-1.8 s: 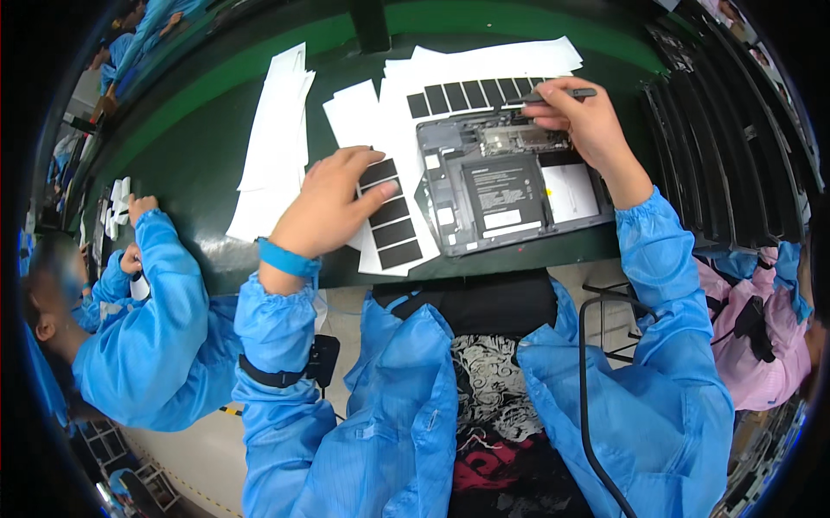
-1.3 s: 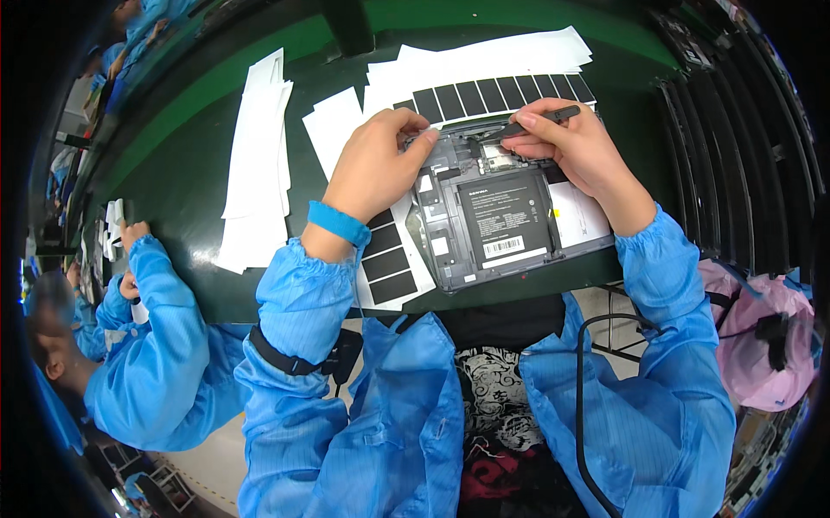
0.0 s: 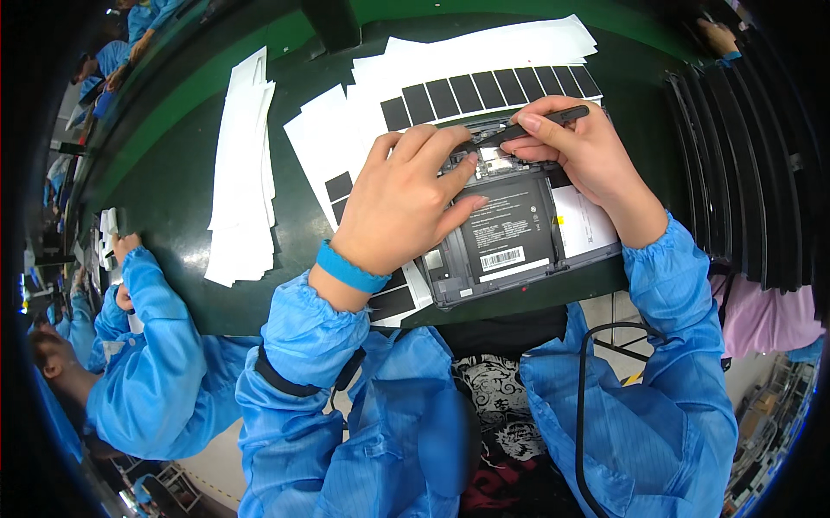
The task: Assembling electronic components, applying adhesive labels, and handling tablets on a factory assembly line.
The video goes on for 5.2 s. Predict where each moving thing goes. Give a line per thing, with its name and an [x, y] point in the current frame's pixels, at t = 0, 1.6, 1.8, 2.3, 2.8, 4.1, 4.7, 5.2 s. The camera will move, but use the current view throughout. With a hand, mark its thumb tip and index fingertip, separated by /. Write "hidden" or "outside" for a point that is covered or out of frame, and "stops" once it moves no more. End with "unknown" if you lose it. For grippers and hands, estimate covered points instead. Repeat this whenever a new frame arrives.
black tweezers: [532, 126] [392, 142] [394, 143] [434, 125] hidden [635, 153] [632, 159] [627, 157]
open-backed tablet: [521, 211] [521, 211] [521, 211] [521, 211] [548, 172] [515, 207] stops
left hand: [469, 198]/[472, 162] [370, 221]/[345, 183] [373, 220]/[348, 183] [382, 219]/[356, 198] [422, 207]/[388, 161] [584, 237]/[590, 182] stops
right hand: [526, 116]/[515, 116] [375, 143]/[382, 151] [375, 146]/[373, 144] [416, 122]/[408, 112] [654, 150]/[650, 125] [623, 142]/[618, 150] [617, 148]/[614, 155] [615, 144]/[612, 153]

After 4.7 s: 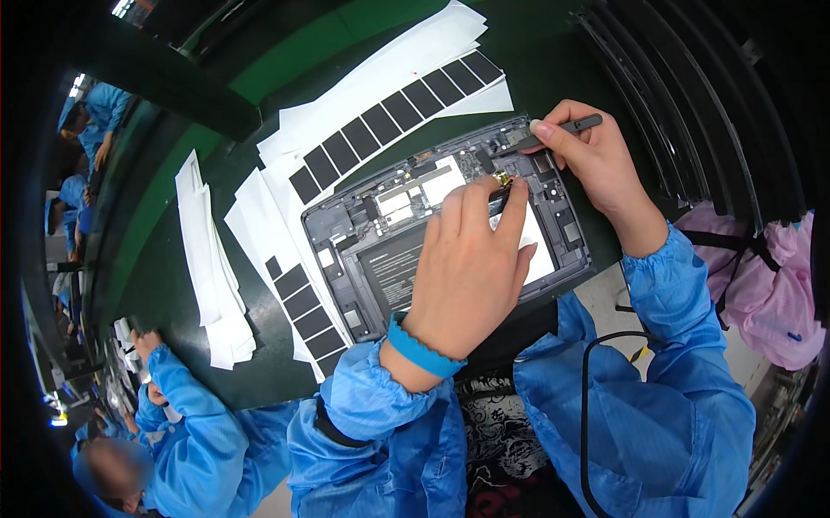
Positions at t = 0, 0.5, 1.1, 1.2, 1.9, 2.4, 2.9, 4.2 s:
black tweezers: [558, 132] [552, 131] [549, 126] [547, 125] [549, 124] [543, 120] [540, 118] [618, 139]
left hand: [524, 245]/[519, 183] [522, 244]/[514, 179] [518, 237]/[511, 172] [510, 226]/[492, 164] [508, 204]/[472, 151] [501, 195]/[463, 145] [456, 134]/[410, 108] [401, 258]/[343, 203]
right hand: [535, 128]/[537, 135] [531, 124]/[534, 134] [525, 119]/[529, 130] [525, 118]/[526, 128] [523, 115]/[523, 127] [527, 107]/[525, 124] [521, 108]/[526, 127] [604, 124]/[576, 113]

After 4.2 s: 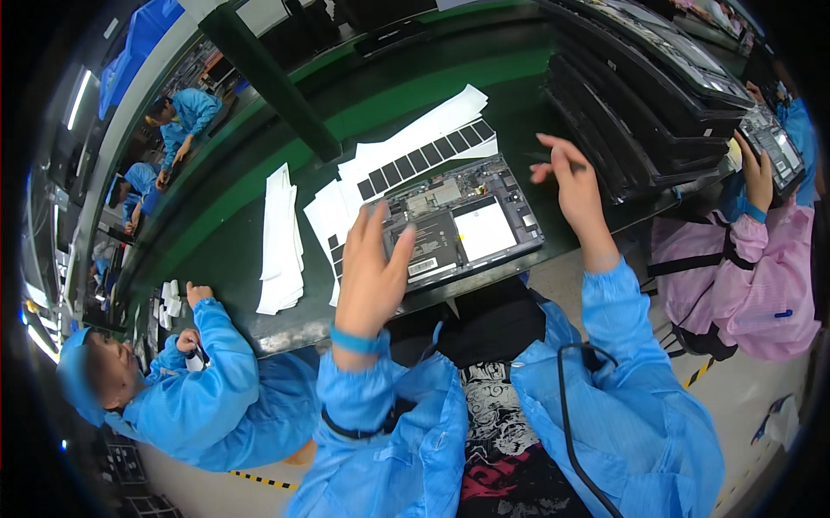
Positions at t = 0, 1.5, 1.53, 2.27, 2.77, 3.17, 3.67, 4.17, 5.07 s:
open-backed tablet: [674, 49] [674, 49] [674, 49] [636, 36] [640, 31] [640, 23] outside [389, 72] [463, 221]
left hand: [415, 229]/[386, 197] [239, 147]/[271, 124] [277, 91]/[314, 69] outside outside outside outside [119, 145]/[139, 100] [429, 291]/[394, 256]
right hand: [545, 150]/[532, 149] [421, 233]/[409, 184] [497, 200]/[499, 174] [728, 81]/[739, 86] [734, 74]/[740, 76] [732, 62]/[739, 61] unknown

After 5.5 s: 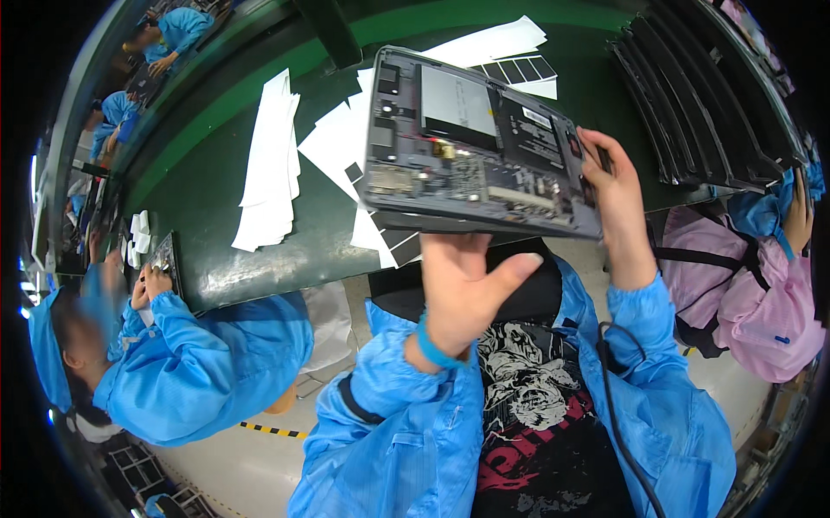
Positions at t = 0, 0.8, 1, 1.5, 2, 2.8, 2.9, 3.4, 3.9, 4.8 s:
black tweezers: hidden hidden hidden hidden [431, 106] [390, 146] [391, 147] [547, 87] [536, 99] [529, 110]
open-backed tablet: [480, 149] [516, 223] [517, 164] stops
small black adhesive label: [353, 171] [353, 171] [353, 171] [353, 171] [353, 171] [353, 171] [359, 172] [500, 97] [491, 110] [477, 123]
left hand: [525, 252]/[454, 181] [427, 165]/[478, 143] [393, 188]/[442, 160] [449, 194]/[432, 149] [405, 225]/[390, 191] [409, 226]/[369, 177] [410, 226]/[362, 175] [400, 223]/[366, 168] [408, 211]/[389, 156] [475, 170]/[463, 127]
right hand: [587, 167]/[582, 133] [584, 113]/[576, 104] [622, 125]/[622, 116] [603, 166]/[615, 145] [413, 94]/[405, 114] [378, 146]/[372, 141] [378, 149]/[368, 141] [531, 74]/[520, 78] [523, 91]/[512, 97] [517, 104]/[509, 108]

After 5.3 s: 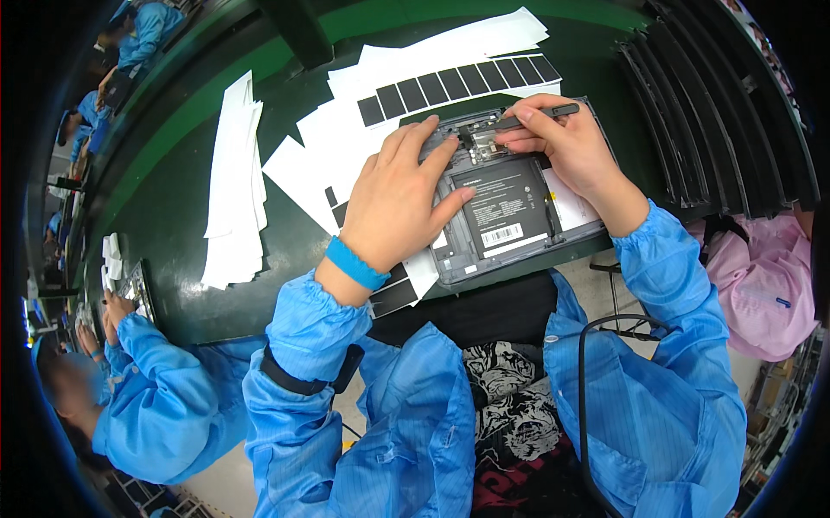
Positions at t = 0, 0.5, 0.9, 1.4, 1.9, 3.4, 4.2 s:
black tweezers: [532, 118] [526, 120] [525, 120] [531, 110] [535, 105] [624, 101] [609, 107]
right hand: [519, 109]/[507, 113] [516, 112]/[505, 116] [515, 112]/[504, 115] [527, 97]/[514, 106] [540, 86]/[521, 100] [614, 86]/[608, 78] [597, 96]/[603, 97]

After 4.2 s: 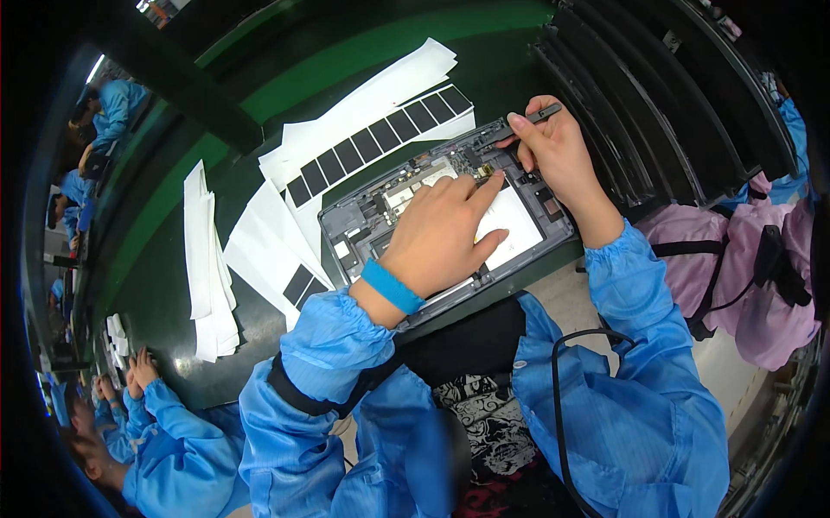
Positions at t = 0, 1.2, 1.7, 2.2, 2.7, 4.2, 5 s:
black tweezers: [529, 122] [525, 124] [543, 113] [521, 102] [333, 131] [483, 96] [469, 125]
black rectangular adhesive label: [298, 190] [298, 190] [298, 190] [298, 190] [298, 190] [426, 134] [420, 165]
left hand: [498, 232]/[499, 176] [505, 225]/[499, 168] [500, 219]/[480, 145] [380, 211]/[373, 174] [335, 222]/[319, 192] [317, 217]/[305, 187] [419, 165]/[406, 179]
right hand: [512, 114]/[522, 112] [509, 120]/[521, 115] [530, 103]/[514, 111] [502, 87]/[489, 98] [315, 133]/[327, 141] [479, 84]/[465, 92] [460, 117]/[451, 124]

